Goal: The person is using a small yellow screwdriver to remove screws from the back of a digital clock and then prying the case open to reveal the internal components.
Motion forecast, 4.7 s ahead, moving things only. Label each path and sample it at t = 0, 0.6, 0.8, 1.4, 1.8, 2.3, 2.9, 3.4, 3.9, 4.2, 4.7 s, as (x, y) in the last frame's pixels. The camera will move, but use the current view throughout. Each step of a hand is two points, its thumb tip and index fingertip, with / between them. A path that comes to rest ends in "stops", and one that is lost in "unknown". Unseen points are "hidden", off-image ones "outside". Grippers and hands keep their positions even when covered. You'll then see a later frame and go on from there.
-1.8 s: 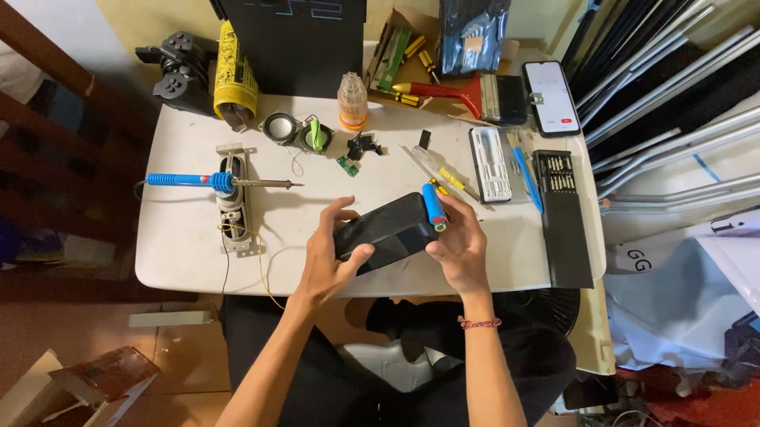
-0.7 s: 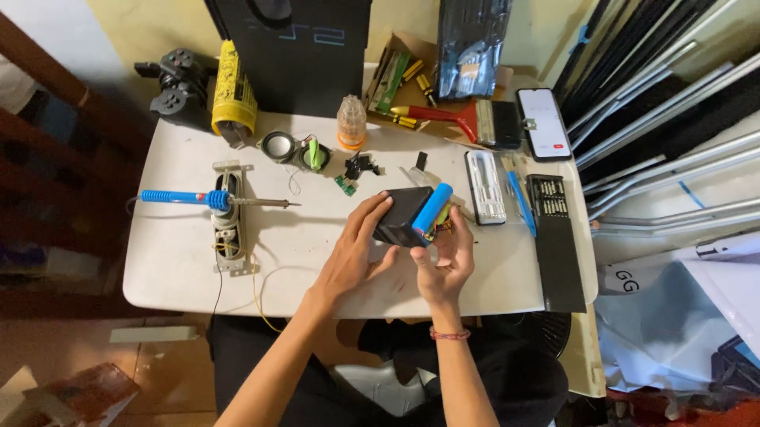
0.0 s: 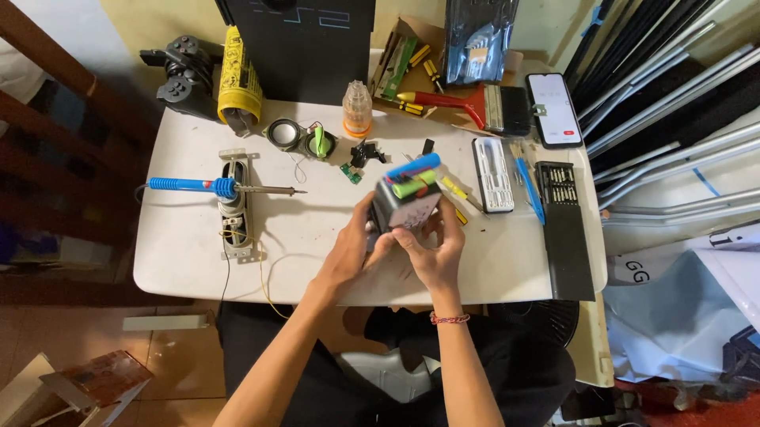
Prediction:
digital clock with attached batteries: (405, 203) (399, 207) (397, 208) (391, 212) (392, 214) (389, 208) (392, 210) (396, 217) (394, 217) stops
left hand: (394, 233)/(378, 191) (380, 217)/(374, 181) (376, 214)/(374, 179) (403, 222)/(384, 160) (364, 197)/(392, 181) (354, 189)/(400, 193) (358, 187)/(403, 195) (365, 193)/(403, 201) (363, 196)/(402, 201) (357, 192)/(400, 198) (358, 191)/(401, 200)
right hand: (391, 229)/(429, 190) (398, 219)/(422, 185) (402, 217)/(421, 184) (404, 217)/(410, 183) (402, 225)/(420, 187) (425, 206)/(428, 195) (498, 207)/(500, 195) (481, 206)/(477, 194) (456, 207)/(460, 198) (450, 212)/(462, 208) (455, 205)/(457, 203)

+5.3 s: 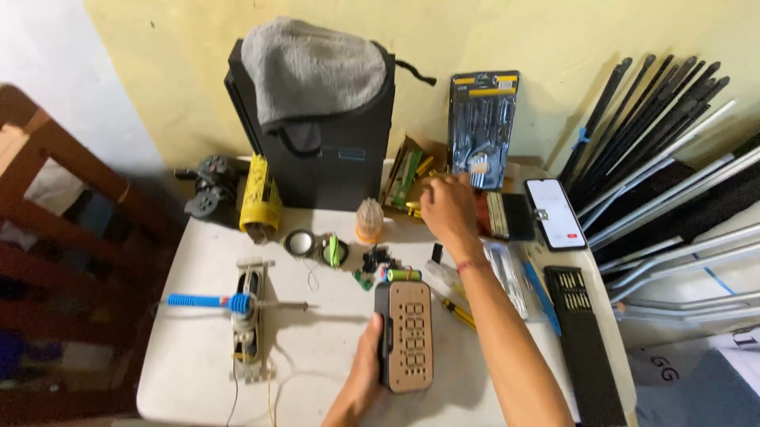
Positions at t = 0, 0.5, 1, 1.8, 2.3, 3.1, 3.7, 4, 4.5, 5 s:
yellow-handled screwdriver: (423, 166) (423, 166) (414, 164) (477, 297) (471, 308) (495, 313) (491, 335) (481, 339) (508, 297) (485, 351)
right hand: (428, 190)/(427, 192) (404, 195)/(410, 169) (428, 186)/(407, 170) (496, 295)/(486, 285) (466, 314)/(475, 305) (498, 309)/(485, 305) (484, 328)/(480, 324) (468, 333)/(470, 331) (504, 293)/(495, 294) (477, 348)/(466, 342)

